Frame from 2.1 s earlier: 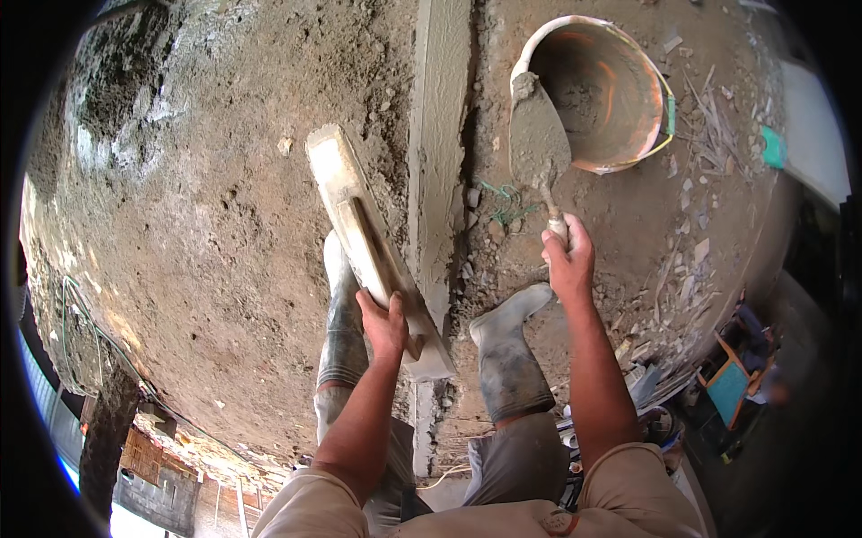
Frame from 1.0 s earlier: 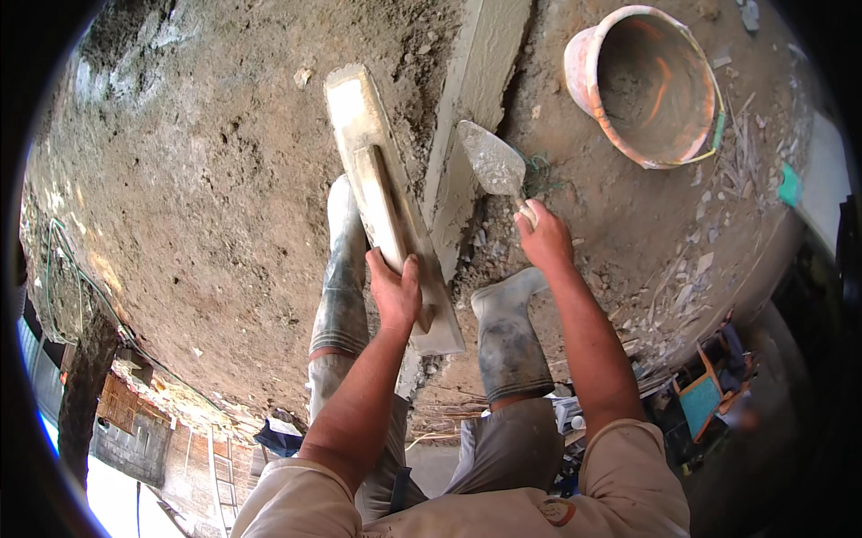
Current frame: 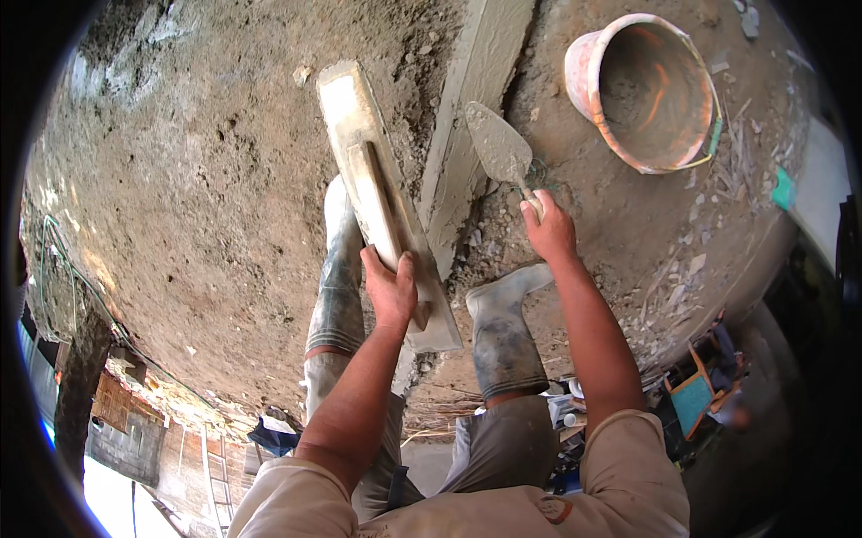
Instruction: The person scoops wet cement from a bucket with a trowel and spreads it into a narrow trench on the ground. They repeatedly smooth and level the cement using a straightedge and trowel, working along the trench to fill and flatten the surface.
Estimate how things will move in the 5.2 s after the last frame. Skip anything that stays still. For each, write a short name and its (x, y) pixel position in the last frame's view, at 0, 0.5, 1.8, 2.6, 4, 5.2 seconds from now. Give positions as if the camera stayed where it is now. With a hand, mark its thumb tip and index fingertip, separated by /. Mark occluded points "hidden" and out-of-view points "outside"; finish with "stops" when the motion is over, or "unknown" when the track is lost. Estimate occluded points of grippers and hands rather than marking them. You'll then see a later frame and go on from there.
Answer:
pointed trowel with wooden handle: (506, 157) (485, 186) (691, 156) (630, 109) (491, 211) (481, 243)
right hand: (524, 205)/(536, 192) (515, 217)/(520, 201) (698, 227)/(711, 206) (638, 148)/(644, 141) (490, 264)/(504, 249) (515, 273)/(516, 255)

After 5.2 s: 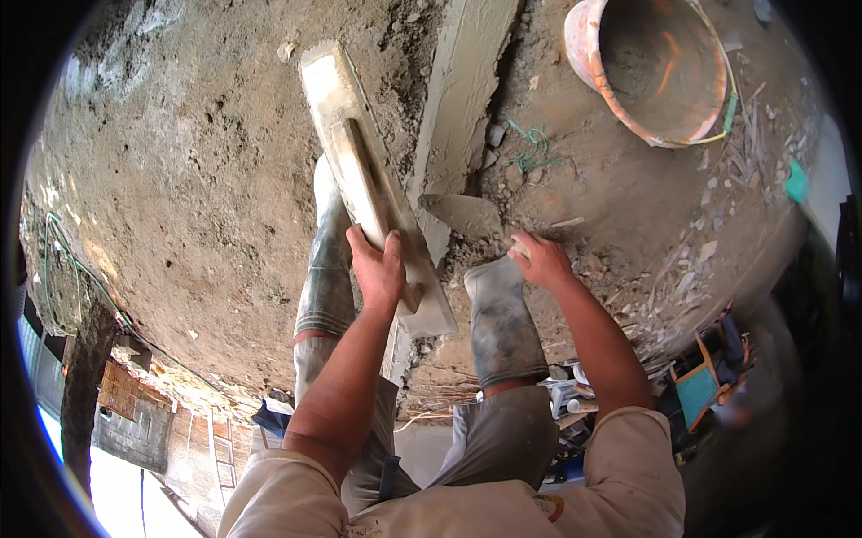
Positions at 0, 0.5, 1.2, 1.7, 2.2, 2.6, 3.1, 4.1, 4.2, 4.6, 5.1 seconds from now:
pointed trowel with wooden handle: (477, 221) (689, 98) (637, 98) (642, 128) (487, 226) (480, 237) (491, 156) (484, 206) (472, 214) (533, 124) (502, 267)
long wooden float (straightedge): (372, 188) (378, 190) (378, 191) (370, 187) (357, 194) (356, 195) (359, 194) (365, 193) (365, 194) (369, 192) (415, 141)
left hand: (392, 234)/(367, 230) (392, 234)/(369, 224) (390, 232)/(367, 223) (388, 229)/(361, 222) (380, 237)/(355, 233) (380, 236)/(354, 232) (383, 237)/(359, 233) (387, 237)/(362, 233) (387, 238)/(362, 233) (391, 237)/(366, 231) (426, 185)/(405, 181)
right hand: (513, 253)/(515, 234) (705, 163)/(713, 143) (662, 144)/(660, 135) (661, 201)/(658, 182) (506, 275)/(514, 256) (506, 279)/(511, 262) (521, 196)/(525, 178) (513, 242)/(516, 224) (507, 244)/(509, 227) (550, 173)/(558, 158) (507, 328)/(499, 318)

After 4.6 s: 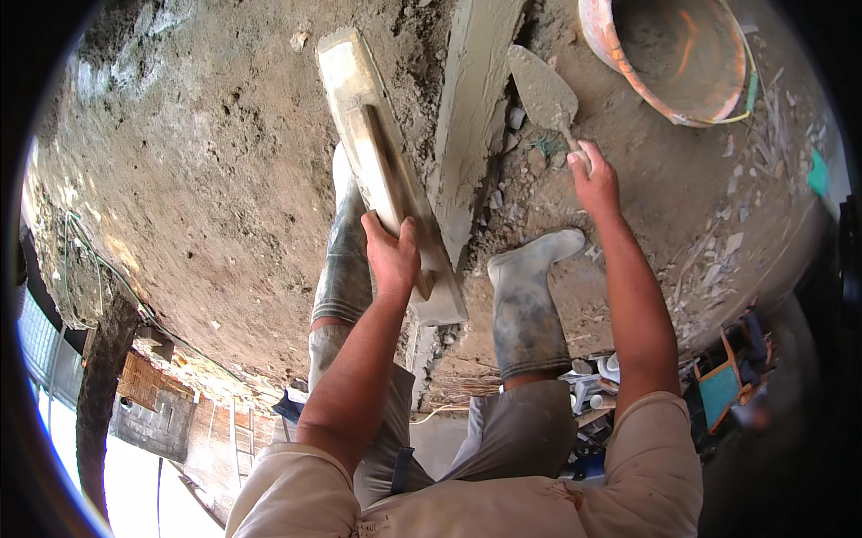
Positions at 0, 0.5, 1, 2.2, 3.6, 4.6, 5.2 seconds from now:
pointed trowel with wooden handle: (552, 105) (523, 252) (542, 240) (558, 242) stops
long wooden float (straightedge): (385, 175) (432, 124) (437, 155) (426, 173) (451, 57) (455, 71) (446, 193)
left hand: (408, 220)/(383, 215) (445, 168)/(423, 164) (447, 197)/(427, 196) (440, 210)/(418, 204) (459, 57)/(430, 44) (464, 70)/(436, 61) (451, 244)/(434, 233)
right hand: (572, 155)/(580, 141) (528, 315)/(520, 305) (548, 304)/(534, 293) (563, 301)/(545, 290) stops

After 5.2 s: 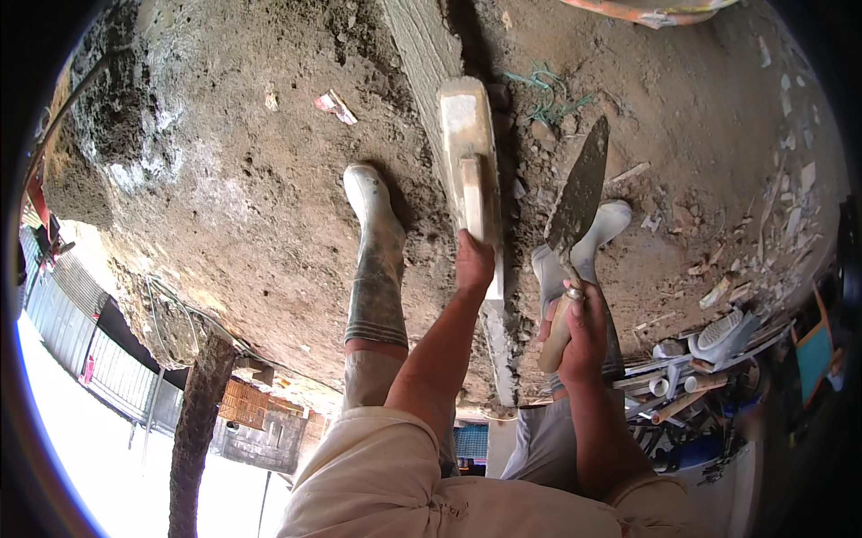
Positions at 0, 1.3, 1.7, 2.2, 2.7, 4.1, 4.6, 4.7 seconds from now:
pointed trowel with wooden handle: (571, 226) outside outside (409, 4) (453, 224) (454, 153) outside outside
long wooden float (straightedge): (473, 191) (324, 181) (314, 174) (304, 178) (292, 187) (276, 174) (160, 246) (176, 278)
left hand: (489, 243)/(469, 235) (350, 226)/(341, 221) (340, 221)/(332, 215) (329, 220)/(323, 216) (312, 222)/(306, 220) (304, 218)/(295, 211) (191, 299)/(174, 287) (203, 327)/(188, 314)
right hand: (578, 302)/(566, 283) outside outside (385, 54)/(413, 25) (458, 259)/(473, 231) (474, 276)/(489, 219) (735, 98)/(756, 52) (718, 154)/(743, 97)

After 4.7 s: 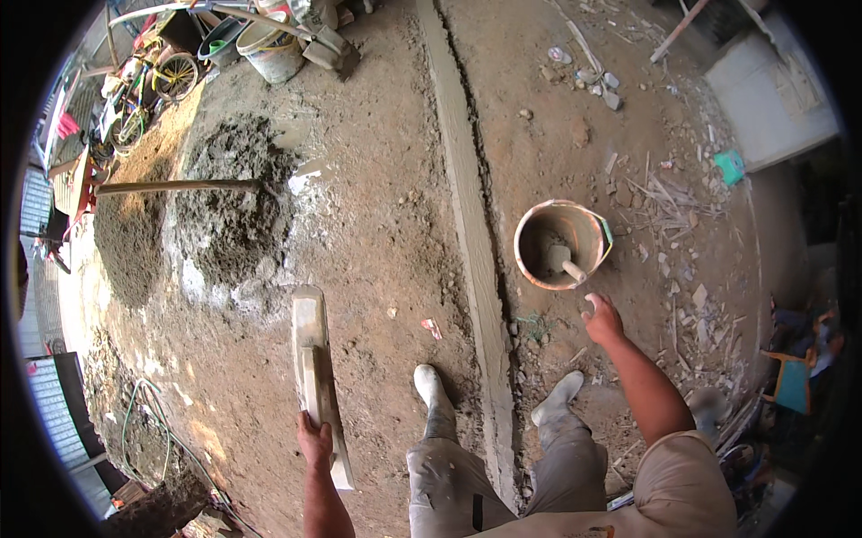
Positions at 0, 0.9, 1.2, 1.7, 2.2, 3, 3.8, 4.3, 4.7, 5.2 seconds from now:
long wooden float (straightedge): (318, 386) (296, 388) (274, 396) (290, 314) (262, 271) (265, 283) (270, 236) (344, 164) (422, 116) (518, 161)
left hand: (327, 426)/(313, 414) (287, 420)/(273, 396) (268, 426)/(259, 405) (253, 339)/(251, 315) (227, 296)/(228, 280) (213, 308)/(221, 285) (218, 264)/(227, 236) (275, 177)/(298, 154) (365, 100)/(395, 87) (466, 132)/(500, 123)
right hand: (588, 317)/(593, 298) (570, 454)/(579, 436) (579, 483)/(587, 473) outside (395, 482)/(407, 477) (373, 518)/(381, 515) (416, 489)/(426, 487) (377, 488)/(385, 490) (294, 408)/(302, 410) (317, 430)/(321, 431)

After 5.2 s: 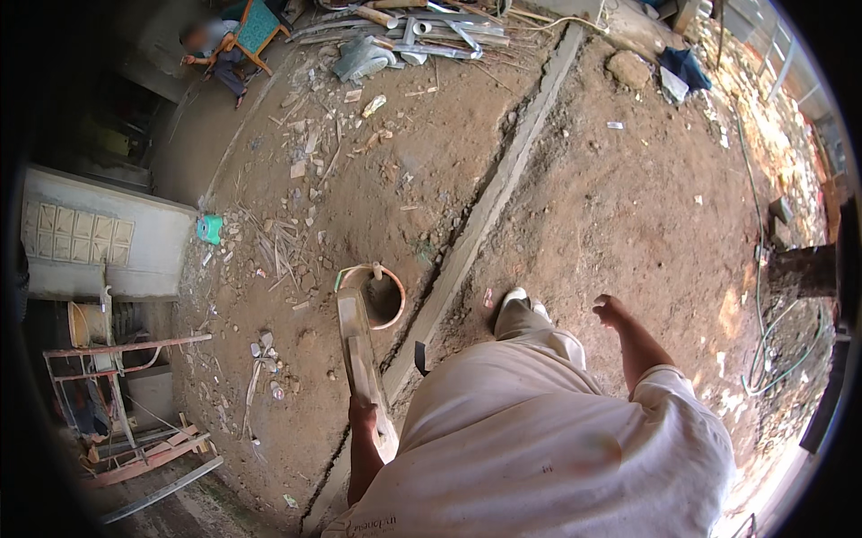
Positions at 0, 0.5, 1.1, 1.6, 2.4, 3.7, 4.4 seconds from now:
pointed trowel with wooden handle: (377, 277) (377, 277) (377, 277) (377, 277) (381, 231) (436, 129) (436, 129)
long wooden float (straightedge): (362, 370) (456, 169) (613, 162) (556, 219) (574, 245) (478, 115) (378, 178)
orange-white cement bucket with green grip: (373, 296) (373, 296) (373, 296) (373, 296) (370, 238) (429, 146) (429, 146)
left hand: (376, 404)/(356, 394) (445, 233)/(425, 213) (375, 251)/(364, 240) (351, 299)/(345, 288) (355, 237)/(349, 246) (449, 166)/(470, 181) (381, 176)/(378, 185)
right hand: (593, 309)/(595, 304) (458, 230)/(465, 222) (602, 199)/(622, 189) (565, 233)/(582, 214) (583, 259)/(595, 252) (457, 139)/(463, 142) (444, 116)/(437, 107)

